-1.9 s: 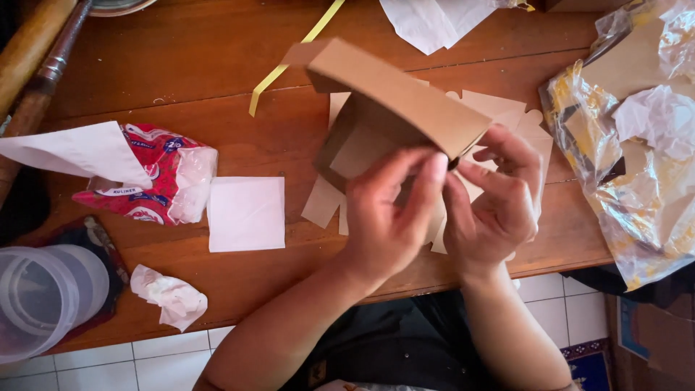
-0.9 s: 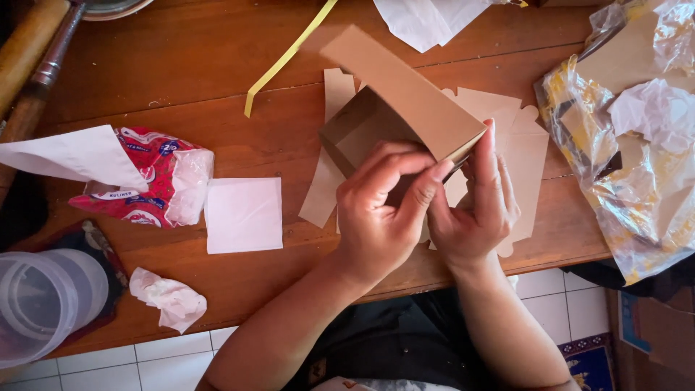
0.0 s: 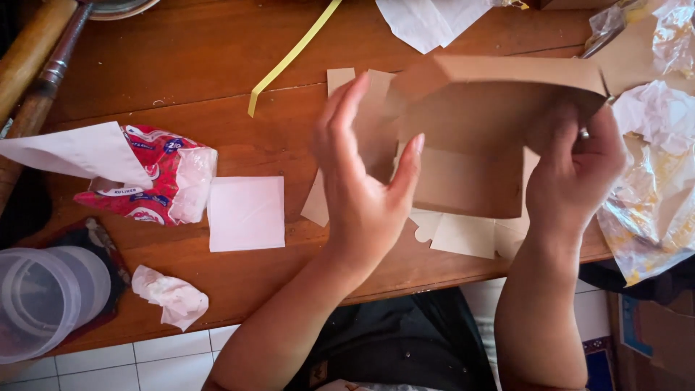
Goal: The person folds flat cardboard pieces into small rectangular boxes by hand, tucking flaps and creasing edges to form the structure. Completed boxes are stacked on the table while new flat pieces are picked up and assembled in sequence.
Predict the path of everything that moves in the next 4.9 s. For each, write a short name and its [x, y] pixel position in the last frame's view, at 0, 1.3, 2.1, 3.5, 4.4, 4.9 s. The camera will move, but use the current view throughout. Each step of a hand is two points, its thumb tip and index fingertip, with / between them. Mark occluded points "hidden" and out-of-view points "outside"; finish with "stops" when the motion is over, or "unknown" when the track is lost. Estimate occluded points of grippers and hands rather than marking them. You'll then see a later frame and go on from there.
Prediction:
brown cardboard takeaway box: [489, 136] [446, 111] [465, 111] [465, 122] [463, 135] [411, 172]
left hand: [412, 136]/[361, 85] [402, 134]/[401, 112] [427, 149]/[430, 124] [434, 148]/[429, 138] [397, 145]/[387, 96] [339, 117]/[338, 83]
right hand: [575, 113]/[565, 145] [439, 134]/[450, 133] [443, 153]/[447, 141] [442, 151]/[448, 144] [438, 151]/[433, 144] [462, 209]/[450, 184]

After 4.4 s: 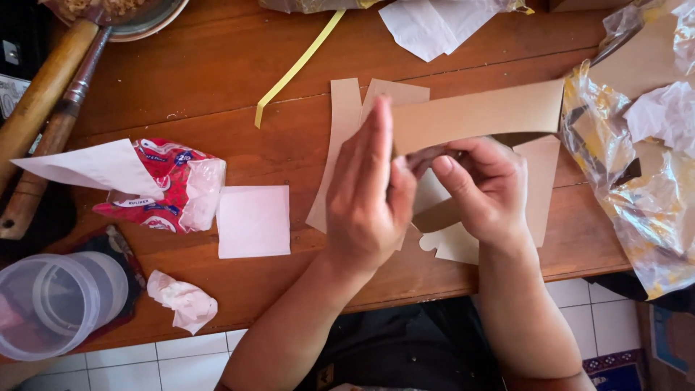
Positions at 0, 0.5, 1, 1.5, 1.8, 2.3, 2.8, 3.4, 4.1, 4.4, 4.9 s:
brown cardboard takeaway box: [462, 147] [412, 182] [425, 198] [426, 197] [425, 193] [426, 193] [425, 198] [423, 201] [441, 213] [449, 233] [443, 176]
left hand: [393, 158]/[381, 111] [340, 128]/[339, 96] [376, 136]/[357, 116] [358, 171]/[374, 123] [366, 168]/[380, 124] [372, 170]/[383, 135] [381, 168]/[389, 121] [395, 150]/[394, 103] [409, 183]/[403, 170] [362, 216]/[390, 188] [395, 219]/[366, 234]
right hand: [438, 161]/[434, 154] [457, 223]/[446, 197] [493, 157]/[484, 138] [475, 163]/[475, 133] [462, 162]/[459, 123] [454, 169]/[450, 126] [454, 165]/[450, 123] [443, 153]/[443, 105] [483, 193]/[480, 188] [545, 212]/[501, 214] [478, 207]/[509, 216]

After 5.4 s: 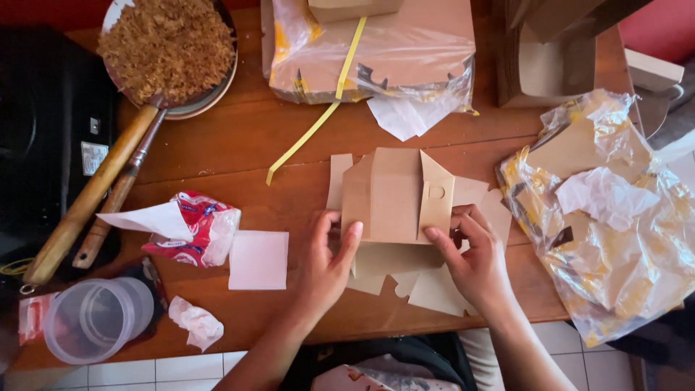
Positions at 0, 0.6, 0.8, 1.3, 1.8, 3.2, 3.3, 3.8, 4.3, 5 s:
brown cardboard takeaway box: [397, 209] outside outside outside outside outside outside outside hidden hidden
flat die-cut cardboard box blank: [418, 266] [418, 266] [418, 266] [418, 266] [418, 266] [418, 266] [418, 266] [418, 266] [392, 251] [379, 237]
left hand: [356, 226]/[346, 219] [338, 63]/[296, 2] outside outside outside [326, 1]/outside outside [364, 73]/[330, 46] [337, 214]/[328, 177] [315, 203]/[320, 169]
right hand: [429, 231]/[442, 242] [444, 7]/outside outside outside outside [389, 7]/outside [393, 5]/outside [396, 65]/[400, 46] [382, 208]/[388, 178] [359, 200]/[357, 189]

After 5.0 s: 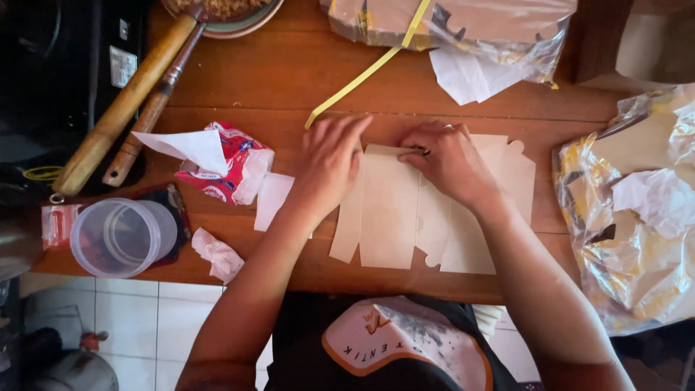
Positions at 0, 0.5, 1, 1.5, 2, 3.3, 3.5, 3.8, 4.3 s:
flat die-cut cardboard box blank: [426, 204] [425, 197] [432, 199] [431, 207] [431, 206] [447, 215] [452, 216] [452, 215] [447, 217]
left hand: [355, 156]/[370, 119] [384, 162]/[385, 163] [391, 193]/[395, 164] [396, 179]/[399, 154] [408, 171]/[411, 172] [443, 203]/[431, 175] stops
right hand: [404, 160]/[403, 148] [407, 158]/[412, 163] [404, 202]/[404, 166] [457, 178]/[461, 140] [443, 178]/[453, 158] [472, 193]/[483, 165] [471, 189]/[484, 157] [471, 189]/[486, 157] [469, 192]/[478, 167]

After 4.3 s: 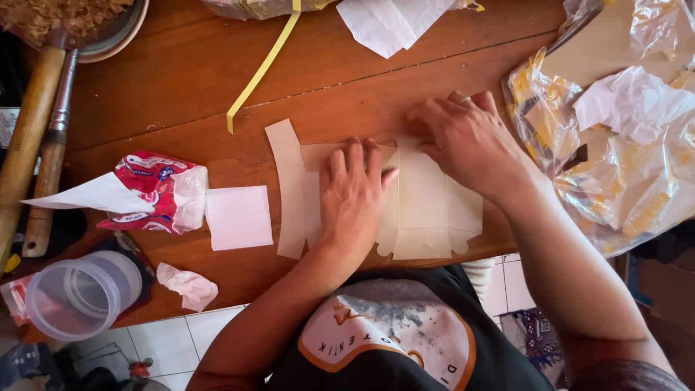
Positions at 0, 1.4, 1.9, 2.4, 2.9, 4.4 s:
flat die-cut cardboard box blank: [386, 195] [373, 196] [374, 196] [381, 197] [363, 180] [359, 160]
left hand: [398, 171]/[371, 142] [435, 193]/[426, 158] [433, 198]/[441, 160] [420, 186]/[424, 140] [389, 158]/[381, 132] [360, 208]/[362, 200]
right hand: [421, 152]/[422, 122] [454, 156]/[457, 141] [464, 172]/[463, 168] [456, 189]/[465, 157] [429, 160]/[429, 137] [373, 202]/[379, 202]

